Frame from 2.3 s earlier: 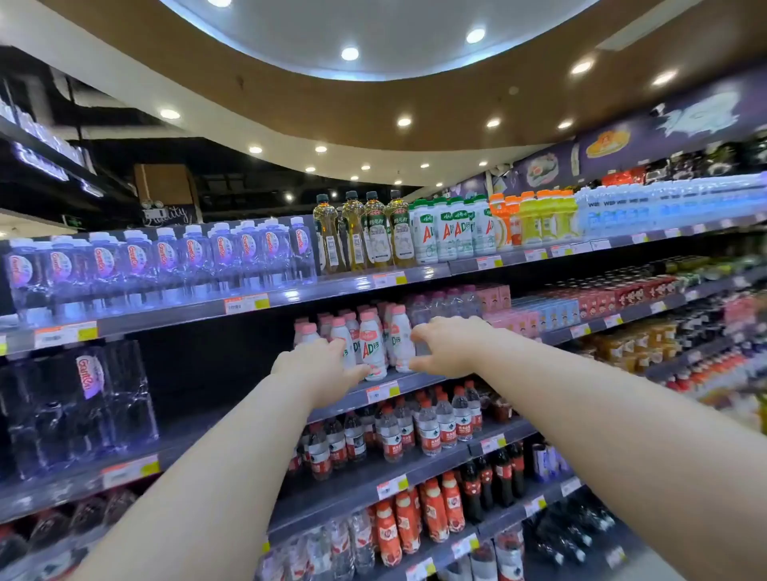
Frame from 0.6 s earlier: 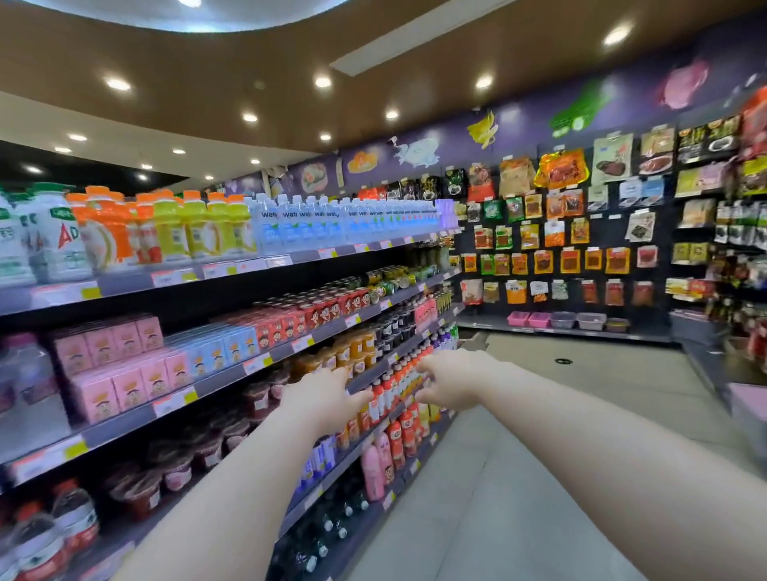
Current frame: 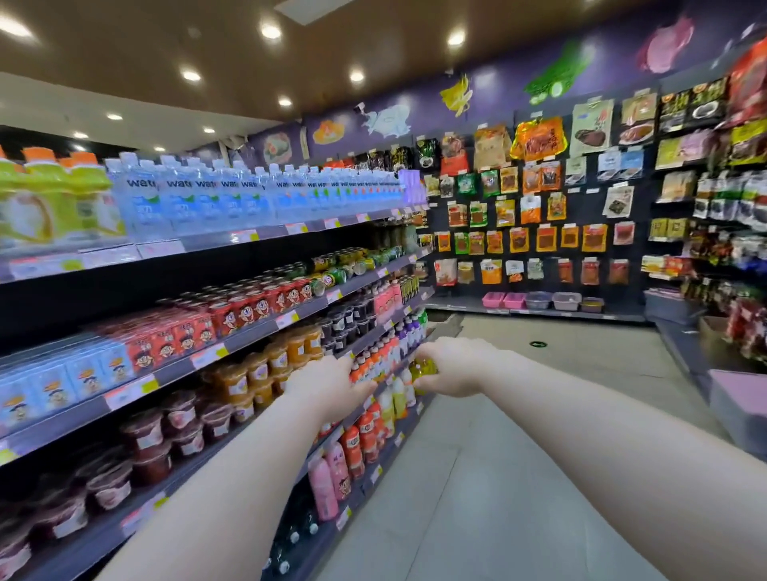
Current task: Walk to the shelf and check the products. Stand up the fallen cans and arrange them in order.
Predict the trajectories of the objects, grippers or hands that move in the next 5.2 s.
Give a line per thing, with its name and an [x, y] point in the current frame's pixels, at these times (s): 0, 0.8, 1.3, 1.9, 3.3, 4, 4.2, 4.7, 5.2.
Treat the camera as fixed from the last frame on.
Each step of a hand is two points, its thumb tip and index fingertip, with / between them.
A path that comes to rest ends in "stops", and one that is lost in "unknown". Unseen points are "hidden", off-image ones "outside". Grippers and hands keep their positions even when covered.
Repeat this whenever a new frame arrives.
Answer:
green milk can: hidden hidden hidden hidden [299, 283] [296, 281] [298, 280] [304, 276] [311, 268]
left hand: [377, 376]/[350, 354] [433, 304]/[410, 303] [409, 281]/[392, 280] [372, 279]/[356, 280] [317, 281]/[301, 283] [321, 277]/[301, 281] [321, 278]/[302, 281] [317, 281]/[303, 279] [332, 292]/[310, 289]
right hand: [409, 379]/[414, 350] [459, 303]/[454, 292] [428, 276]/[426, 270] [390, 270]/[382, 267] [295, 281]/[284, 280] [294, 279]/[281, 274] [298, 278]/[285, 275] [305, 274]/[297, 272] [331, 282]/[315, 277]

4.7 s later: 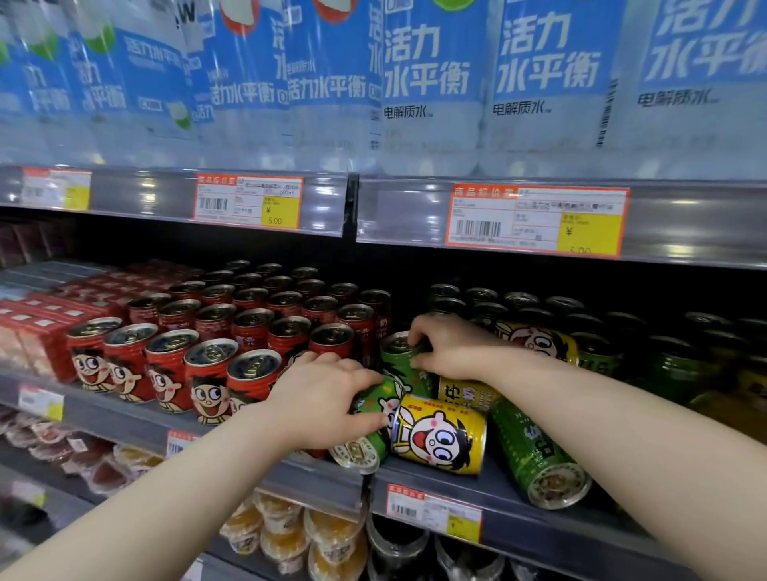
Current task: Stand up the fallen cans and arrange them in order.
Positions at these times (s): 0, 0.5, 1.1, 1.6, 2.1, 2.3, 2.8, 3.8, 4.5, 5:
green milk can: [369, 428] [372, 427] [385, 412] [391, 434] [368, 403] stops
yellow milk can: [439, 435] [432, 433] [447, 418] [453, 433] [442, 433] [441, 434] [442, 414] stops
yellow milk can: [536, 344] [536, 344] [536, 344] [536, 344] [526, 351] [538, 341] [575, 359] [568, 425] [562, 457] [560, 457]
green milk can: [539, 455] [539, 455] [539, 455] [539, 455] [539, 455] [539, 455] [548, 467] [488, 447] [484, 460] [484, 460]
yellow milk can: [644, 465] [644, 465] [644, 465] [644, 465] [644, 465] [644, 465] [644, 465] [644, 465] [646, 483] [653, 460]
left hand: [389, 415]/[388, 369] [378, 505]/[369, 415] [386, 441]/[393, 370] [414, 403]/[413, 349] [453, 440]/[463, 359] [457, 439]/[461, 361] [538, 491]/[584, 422] [505, 459]/[503, 389] [585, 470]/[568, 379] [586, 468]/[566, 379]
right hand: [408, 359]/[407, 337] [434, 460]/[431, 390] [455, 439]/[438, 361] [435, 419]/[425, 359] [536, 391]/[530, 315] [549, 370]/[549, 302] [560, 360]/[565, 290] [574, 432]/[533, 346] [699, 513]/[610, 421] [672, 485]/[617, 395]

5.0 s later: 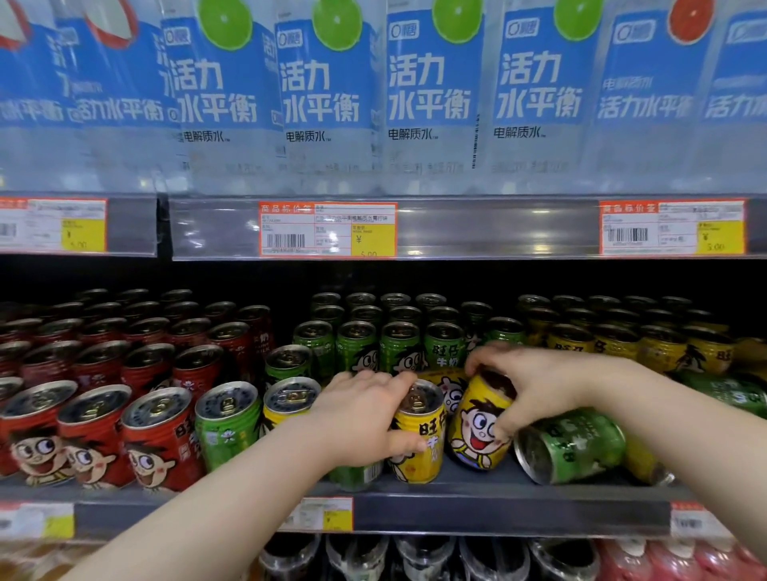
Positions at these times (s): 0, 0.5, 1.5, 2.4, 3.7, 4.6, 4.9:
yellow milk can: [483, 419] [476, 435] stops
yellow milk can: hidden hidden [370, 382] [346, 369] [350, 364] stops
yellow milk can: [446, 389] [444, 377] [443, 359] [414, 360] stops
green milk can: hidden hidden hidden [451, 347] [506, 373] [495, 363] [495, 363]
green milk can: [570, 446] [570, 446] [570, 446] [570, 446] [570, 446] [553, 421] [539, 428]
left hand: [430, 437]/[417, 364] [420, 389]/[410, 354] [378, 395]/[370, 377] [390, 349]/[383, 327] [480, 399]/[455, 359] [520, 451]/[500, 359] [519, 451]/[499, 358]
right hand: [492, 435]/[456, 371] [465, 386]/[444, 360] [430, 367]/[417, 341] [430, 350]/[420, 337] [499, 380]/[505, 358] [547, 412]/[530, 358] [523, 452]/[521, 378]

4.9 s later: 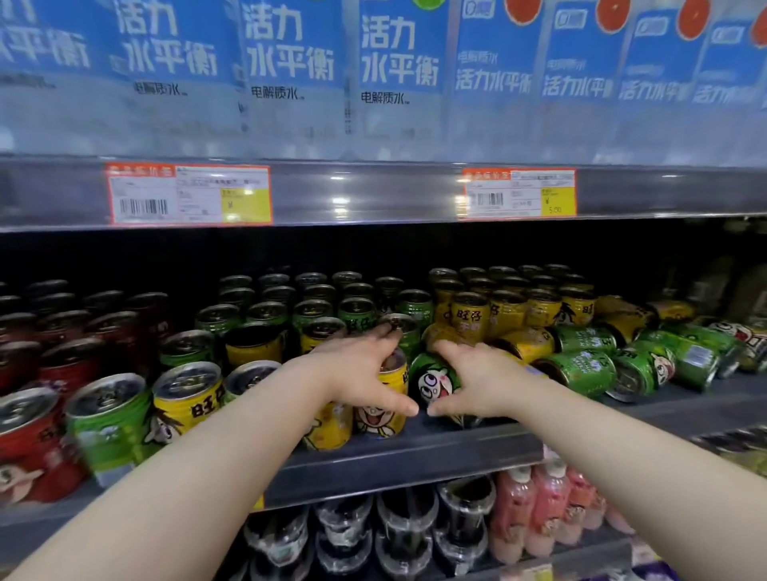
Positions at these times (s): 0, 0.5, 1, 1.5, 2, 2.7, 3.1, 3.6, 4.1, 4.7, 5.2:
green milk can: [441, 386] [454, 381] [445, 383] [446, 382] [450, 382] [466, 389] stops
yellow milk can: [441, 335] [441, 335] [441, 335] [451, 352] [447, 339] [460, 322] stops
yellow milk can: [525, 388] [525, 388] [525, 388] [525, 388] [525, 388] [523, 385] [499, 368] [489, 372] [486, 371] [482, 373] [480, 375]
yellow milk can: [525, 345] [525, 345] [525, 345] hidden hidden hidden hidden [518, 350] [512, 350] [507, 340] [502, 340]
left hand: [418, 407]/[404, 326] [416, 403]/[401, 329] [445, 344]/[411, 319] [442, 351]/[421, 318] [443, 351]/[422, 318] [484, 348]/[458, 310] [484, 355]/[459, 315] [509, 364]/[481, 314] [506, 370]/[480, 315] stops
right hand: [424, 408]/[425, 343] [430, 384]/[427, 331] [464, 308]/[457, 308] [421, 333]/[420, 324] [435, 335]/[434, 308] [481, 378]/[472, 337] [488, 363]/[496, 336] [514, 352]/[494, 320] [524, 355]/[493, 322] [511, 345]/[485, 303] [581, 382]/[538, 342]

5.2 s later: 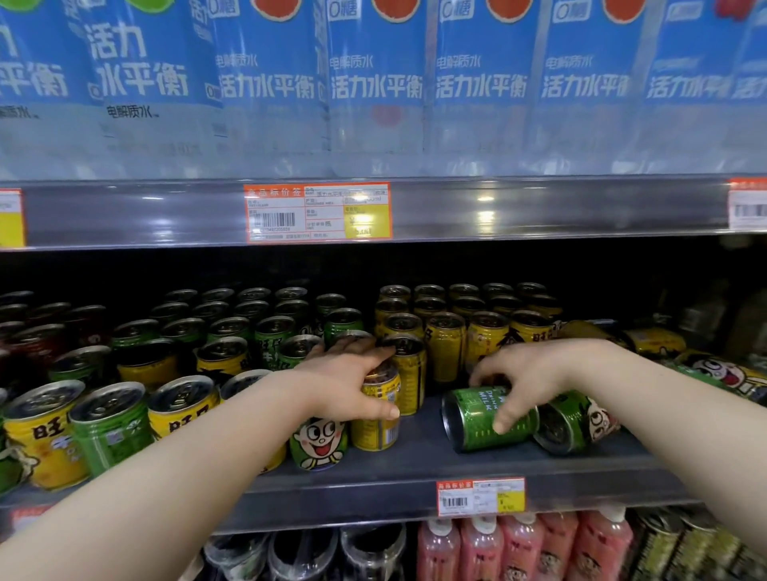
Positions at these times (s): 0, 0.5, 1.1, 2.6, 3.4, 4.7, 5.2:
yellow milk can: [375, 410] [372, 389] stops
green milk can: [489, 418] [461, 412] [448, 408] [438, 422] [433, 431] stops
green milk can: hidden hidden [496, 383] [466, 357] stops
green milk can: [575, 423] [575, 423] [575, 423] [583, 416] [504, 406] [502, 421] [497, 426]
yellow milk can: [576, 362] [576, 362] [576, 362] [576, 362] [576, 362] [574, 374] [589, 380]
left hand: [399, 408]/[397, 341] [426, 422]/[422, 343] [463, 396]/[432, 341] [488, 403]/[463, 336] [500, 424]/[474, 343] [536, 373]/[492, 331] [533, 376]/[498, 325]
right hand: [490, 427]/[461, 375] [479, 443]/[449, 364] [450, 397]/[437, 341] [556, 440]/[507, 386] [485, 409]/[488, 363] [535, 383]/[536, 337] [524, 376]/[495, 353]

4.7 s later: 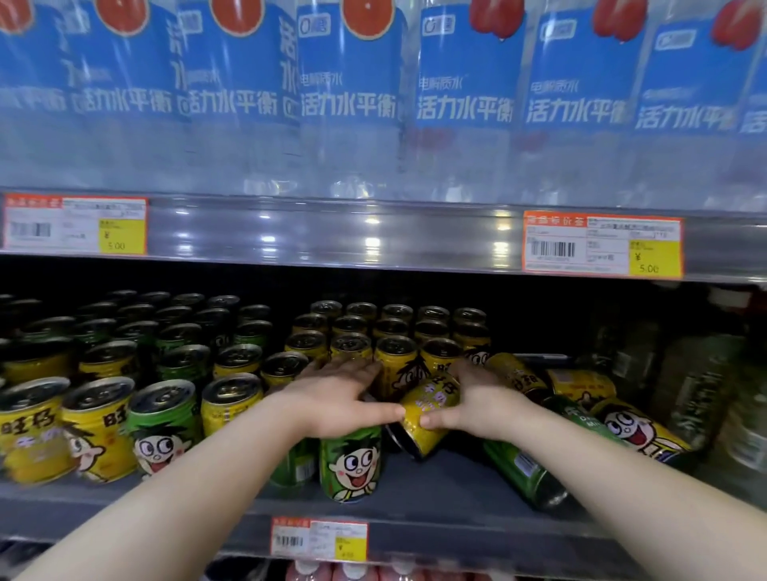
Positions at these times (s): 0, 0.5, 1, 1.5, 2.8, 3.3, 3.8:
yellow milk can: [428, 414] [391, 425] [408, 441] stops
green milk can: [525, 470] [525, 470] [509, 455] [439, 442] stops
yellow milk can: [515, 375] [515, 375] [515, 375] [515, 375] [518, 382] [489, 375] [489, 368]
left hand: [402, 408]/[385, 358] [400, 411]/[390, 352] [400, 407]/[399, 368] [400, 406]/[397, 365] [463, 413]/[448, 374] stops
right hand: [415, 419]/[443, 367] [397, 410]/[374, 381] [470, 451]/[470, 389] [440, 420]/[450, 388] [525, 372]/[518, 372] [504, 401]/[495, 354] [474, 367]/[485, 340]

